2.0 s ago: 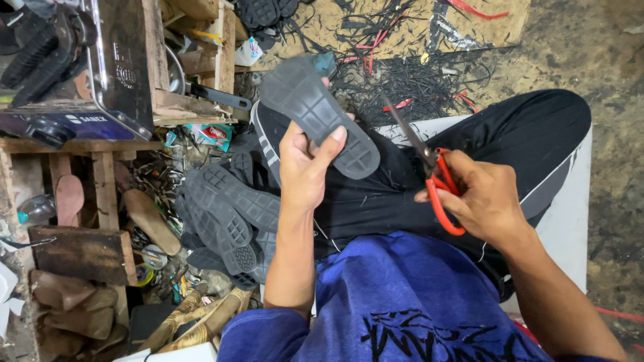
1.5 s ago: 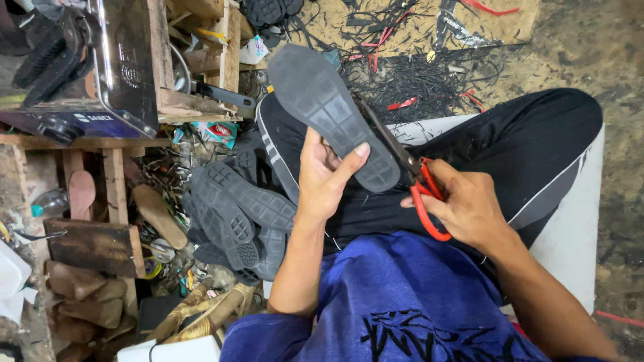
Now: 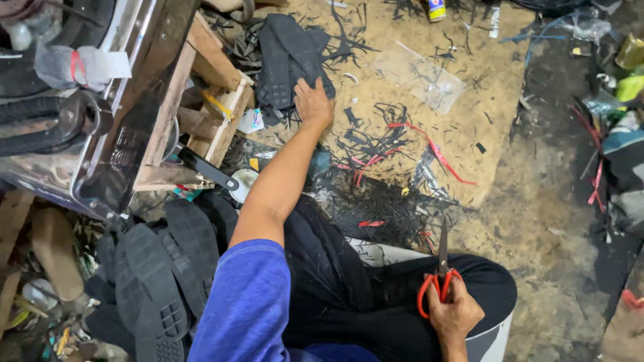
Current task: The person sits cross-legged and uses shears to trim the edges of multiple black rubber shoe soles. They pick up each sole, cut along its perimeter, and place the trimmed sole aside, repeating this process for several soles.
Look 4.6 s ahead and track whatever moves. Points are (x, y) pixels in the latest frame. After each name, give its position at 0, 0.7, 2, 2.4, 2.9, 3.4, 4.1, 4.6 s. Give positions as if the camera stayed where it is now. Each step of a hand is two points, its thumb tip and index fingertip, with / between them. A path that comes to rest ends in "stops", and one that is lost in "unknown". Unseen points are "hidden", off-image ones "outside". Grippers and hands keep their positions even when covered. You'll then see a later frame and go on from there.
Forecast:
red-handled shears: (443, 268) (440, 259) (430, 322) (411, 327) (402, 325) (396, 320) (395, 315) (392, 315)
black rubber shoe sole: hidden hidden (362, 256) (341, 255) (334, 251) (334, 257) (341, 268) (341, 273)
left hand: (335, 96)/(320, 70) (314, 37)/(313, 43) (362, 272)/(366, 247) (357, 287)/(347, 251) (351, 287)/(342, 251) (349, 288)/(340, 252) (362, 308)/(351, 271) (356, 299)/(345, 265)
right hand: (429, 277)/(445, 277) (430, 270)/(446, 266) (411, 345)/(425, 340) outside/(433, 337) outside/(426, 334) (384, 356)/(417, 336) (379, 353)/(418, 328) (369, 350)/(413, 325)

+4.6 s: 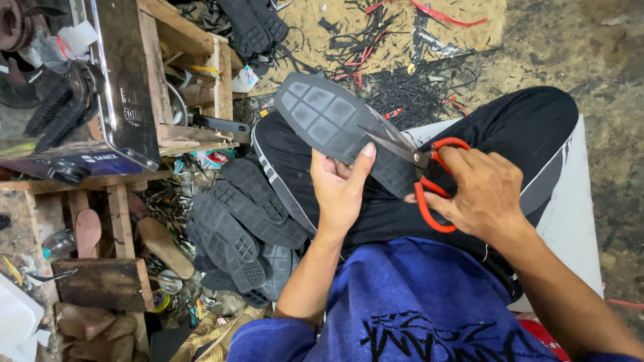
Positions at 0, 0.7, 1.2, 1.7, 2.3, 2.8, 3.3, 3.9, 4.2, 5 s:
red-handled shears: (420, 160) (416, 158) (414, 157) (412, 160) (414, 152) (420, 152) (424, 153) (425, 172) (433, 161) (416, 168)
black rubber shoe sole: (345, 133) (341, 136) (342, 135) (338, 136) (361, 153) (369, 156) (362, 169) (351, 177) (337, 159) (291, 151)
left hand: (368, 149)/(347, 126) (353, 142)/(334, 125) (357, 147)/(343, 129) (340, 138)/(325, 117) (367, 153)/(356, 125) (372, 159)/(366, 132) (367, 167)/(362, 125) (351, 180)/(357, 143) (336, 151)/(325, 126) (333, 146)/(286, 122)
right hand: (410, 200)/(444, 159) (407, 198)/(437, 165) (406, 198)/(438, 163) (402, 199)/(428, 164) (402, 191)/(433, 154) (406, 189)/(437, 165) (415, 195)/(441, 148) (431, 209)/(447, 175) (433, 193)/(447, 162) (406, 199)/(417, 172)

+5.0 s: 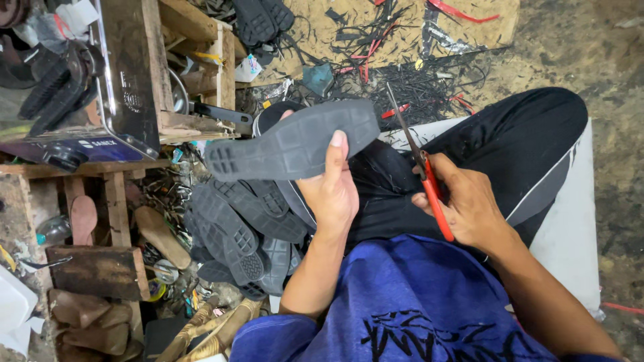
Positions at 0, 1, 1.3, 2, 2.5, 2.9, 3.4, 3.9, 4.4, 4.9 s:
red-handled shears: (423, 166) (414, 157) (416, 156) (411, 165) (419, 162) (417, 164) (418, 182) (420, 222) (399, 257) (486, 183)
black rubber shoe sole: (297, 144) (324, 149) (329, 144) (316, 130) (326, 125) (332, 129) (331, 147) (324, 194) (298, 238) (381, 179)
left hand: (340, 140)/(292, 114) (351, 152)/(307, 120) (345, 150)/(316, 112) (339, 139)/(315, 101) (353, 142)/(337, 116) (361, 152)/(340, 119) (355, 175)/(329, 119) (360, 234)/(321, 170) (298, 254)/(285, 190) (372, 160)/(364, 126)
right hand: (411, 197)/(423, 170) (397, 199)/(430, 172) (398, 198)/(428, 164) (402, 204)/(432, 168) (406, 199)/(430, 172) (407, 201)/(434, 169) (411, 217)/(435, 193) (411, 261)/(437, 222) (400, 295)/(407, 264) (469, 212)/(477, 202)

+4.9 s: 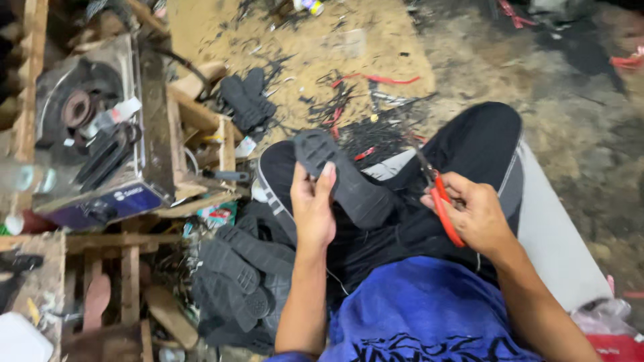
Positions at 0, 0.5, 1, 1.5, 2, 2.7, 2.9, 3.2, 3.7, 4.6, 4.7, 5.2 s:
red-handled shears: (431, 175) (383, 158) (386, 153) (390, 160) (405, 144) (368, 160) (366, 154) (368, 161) (369, 161) (373, 175) stops
black rubber shoe sole: (344, 181) (337, 147) (323, 151) (323, 164) (312, 152) (268, 141) (283, 142) (270, 137) (279, 134) (283, 138) (280, 136) (286, 135)
left hand: (332, 165)/(323, 145) (335, 144)/(333, 135) (331, 149)/(333, 141) (336, 164)/(339, 160) (323, 148)/(314, 143) (307, 140)/(274, 130) (321, 146)/(287, 134) (316, 146)/(288, 126) (319, 148)/(281, 125) (324, 165)/(292, 126) (324, 163)/(290, 125) (328, 163)/(296, 123)
right hand: (426, 201)/(432, 193) (382, 184)/(397, 153) (393, 178)/(409, 152) (400, 183)/(414, 157) (414, 167)/(429, 145) (367, 185)/(382, 154) (363, 181)/(379, 150) (370, 186)/(388, 158) (369, 187)/(385, 157) (380, 199)/(394, 171) (380, 202)/(397, 174) (381, 196)/(396, 171)

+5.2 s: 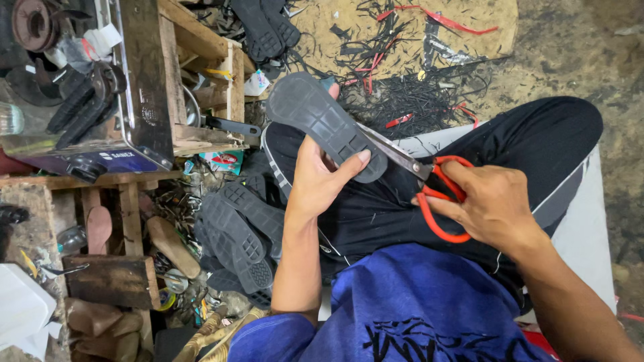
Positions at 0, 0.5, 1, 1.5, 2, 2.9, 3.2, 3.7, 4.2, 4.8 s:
red-handled shears: (421, 170) (431, 167) (438, 158) (507, 114) (475, 132) (473, 119) (476, 119) (490, 133) (460, 162) (448, 161)
black rubber shoe sole: (325, 125) (327, 120) (310, 124) hidden hidden hidden hidden (243, 224) stops
bunch of black rubber soles: (266, 23) (266, 23) (266, 23) (266, 23) outside outside (387, 17) (394, 31) stops
black rubber shoe sole: hidden hidden hidden hidden hidden hidden hidden (366, 103) (344, 102) (358, 112)
left hand: (368, 158)/(334, 91) (347, 141)/(331, 110) (326, 141)/(314, 118) (243, 203)/(209, 192) outside outside (379, 16)/(346, 3) (373, 118)/(352, 79) (358, 130)/(327, 91) (377, 145)/(344, 104)
right hand: (420, 201)/(447, 173) (426, 198)/(441, 190) (430, 177)/(434, 171) (494, 127)/(505, 140) (469, 153)/(490, 141) (470, 139)/(488, 123) (470, 137)/(492, 118) (477, 154)/(484, 159) (456, 195)/(488, 160) (446, 195)/(479, 169)

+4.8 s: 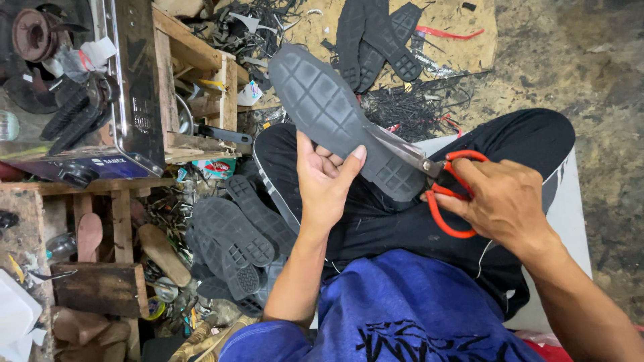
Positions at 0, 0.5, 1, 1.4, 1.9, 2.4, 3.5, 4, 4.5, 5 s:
red-handled shears: (431, 168) (425, 169) (422, 167) (423, 173) (414, 161) (412, 170) (415, 168) (418, 160) (428, 184) (454, 163)
black rubber shoe sole: (342, 121) (342, 128) (345, 136) (336, 131) (354, 149) (349, 151) (361, 172) (367, 183) (340, 195) (273, 87)
left hand: (360, 152)/(330, 113) (347, 142)/(328, 119) (340, 141)/(327, 122) (328, 137)/(310, 112) (352, 155)/(336, 130) (341, 145)/(330, 121) (361, 165)/(353, 134) (370, 175)/(364, 133) (345, 193)/(360, 155) (252, 120)/(225, 99)
right hand: (429, 200)/(460, 175) (425, 202)/(456, 180) (418, 200)/(446, 174) (419, 204)/(441, 170) (406, 194)/(436, 159) (406, 203)/(433, 175) (410, 200)/(432, 174) (410, 196)/(440, 166) (436, 220)/(453, 180) (437, 192)/(456, 189)

